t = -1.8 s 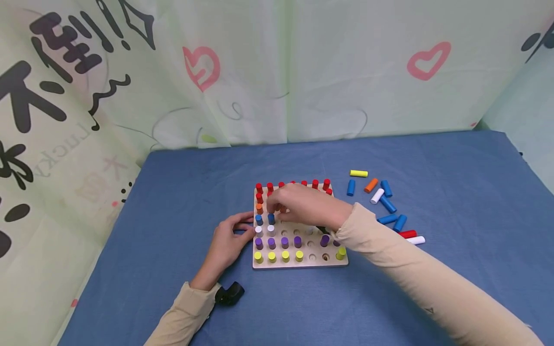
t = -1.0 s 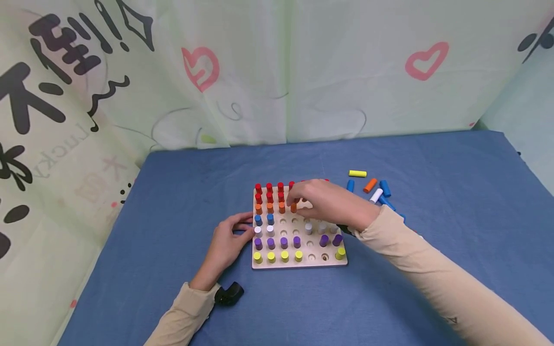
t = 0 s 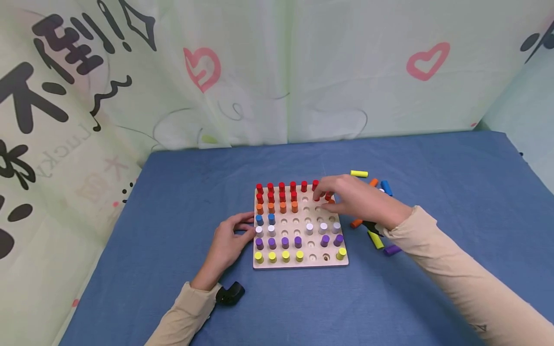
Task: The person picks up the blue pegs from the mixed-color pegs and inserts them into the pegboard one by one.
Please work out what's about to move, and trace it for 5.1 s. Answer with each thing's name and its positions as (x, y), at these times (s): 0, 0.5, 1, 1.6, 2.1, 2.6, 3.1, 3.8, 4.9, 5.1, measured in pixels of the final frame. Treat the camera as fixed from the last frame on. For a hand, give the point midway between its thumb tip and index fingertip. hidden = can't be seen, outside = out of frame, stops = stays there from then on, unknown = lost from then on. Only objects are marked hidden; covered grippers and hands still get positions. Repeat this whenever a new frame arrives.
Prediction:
right hand: (325, 206) (333, 206) (342, 201) (349, 197) (352, 195) (352, 193) (352, 194) (348, 189) (346, 184) (346, 184)

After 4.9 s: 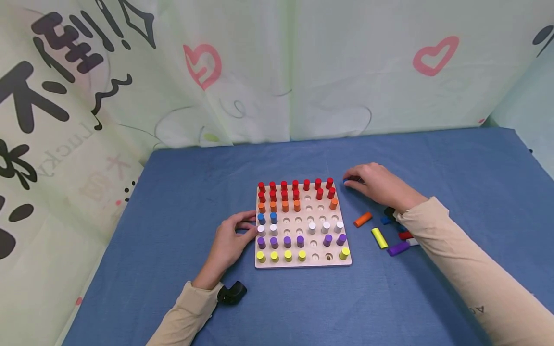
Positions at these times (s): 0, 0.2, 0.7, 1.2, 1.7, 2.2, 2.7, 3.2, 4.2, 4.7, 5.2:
blue cylindrical peg: (354, 184) (353, 183) (351, 181) (347, 182) (340, 181) (332, 181) (321, 184) (311, 188) (298, 196) (293, 199) (288, 203)
right hand: (349, 183) (349, 183) (349, 181) (347, 180) (342, 178) (334, 179) (324, 183) (315, 188) (303, 194) (298, 197) (293, 200)

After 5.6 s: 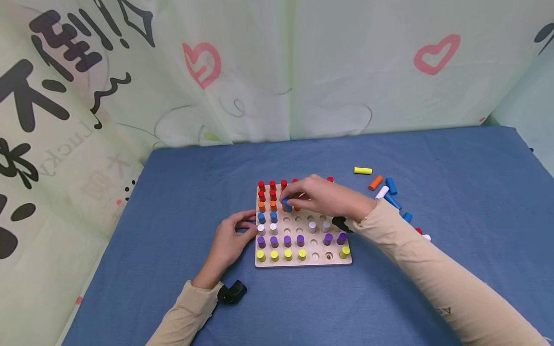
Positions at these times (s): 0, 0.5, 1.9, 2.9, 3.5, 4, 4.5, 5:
blue cylindrical peg: (287, 205) (285, 208) (285, 217) stops
right hand: (291, 203) (289, 207) (288, 217) (291, 214) (299, 211) (306, 210) (315, 209) (328, 206)

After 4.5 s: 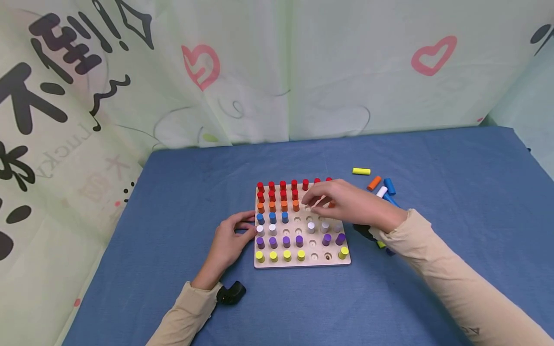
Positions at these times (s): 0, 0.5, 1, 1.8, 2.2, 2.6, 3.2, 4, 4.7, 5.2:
blue cylindrical peg: (393, 216) (393, 216) (393, 216) (393, 216) (393, 216) (393, 216) (393, 216) (389, 216) (385, 213) (383, 211)
right hand: (314, 209) (326, 207) (342, 207) (365, 208) (376, 211) (382, 215) (385, 218) (385, 220) (383, 216) (380, 213)

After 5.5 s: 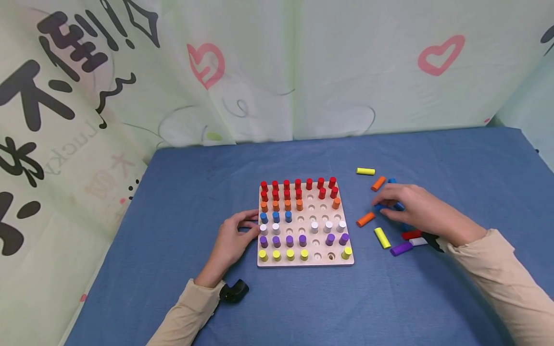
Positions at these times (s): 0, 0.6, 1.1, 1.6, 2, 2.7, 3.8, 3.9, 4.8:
blue cylindrical peg: (383, 209) (375, 202) (366, 198) (357, 195) (347, 195) (335, 196) (321, 199) (320, 200) (312, 203)
right hand: (381, 210) (374, 206) (367, 202) (358, 200) (350, 199) (338, 201) (325, 204) (324, 204) (316, 207)

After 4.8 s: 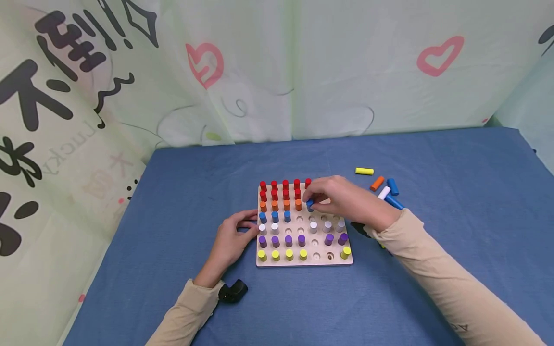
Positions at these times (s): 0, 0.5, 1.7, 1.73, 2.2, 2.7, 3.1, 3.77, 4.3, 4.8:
blue cylindrical peg: (311, 203) (307, 206) (300, 214) stops
right hand: (315, 207) (311, 209) (305, 218) (305, 218) (304, 219) (304, 218) (309, 215) (326, 211) (343, 208) (358, 205)

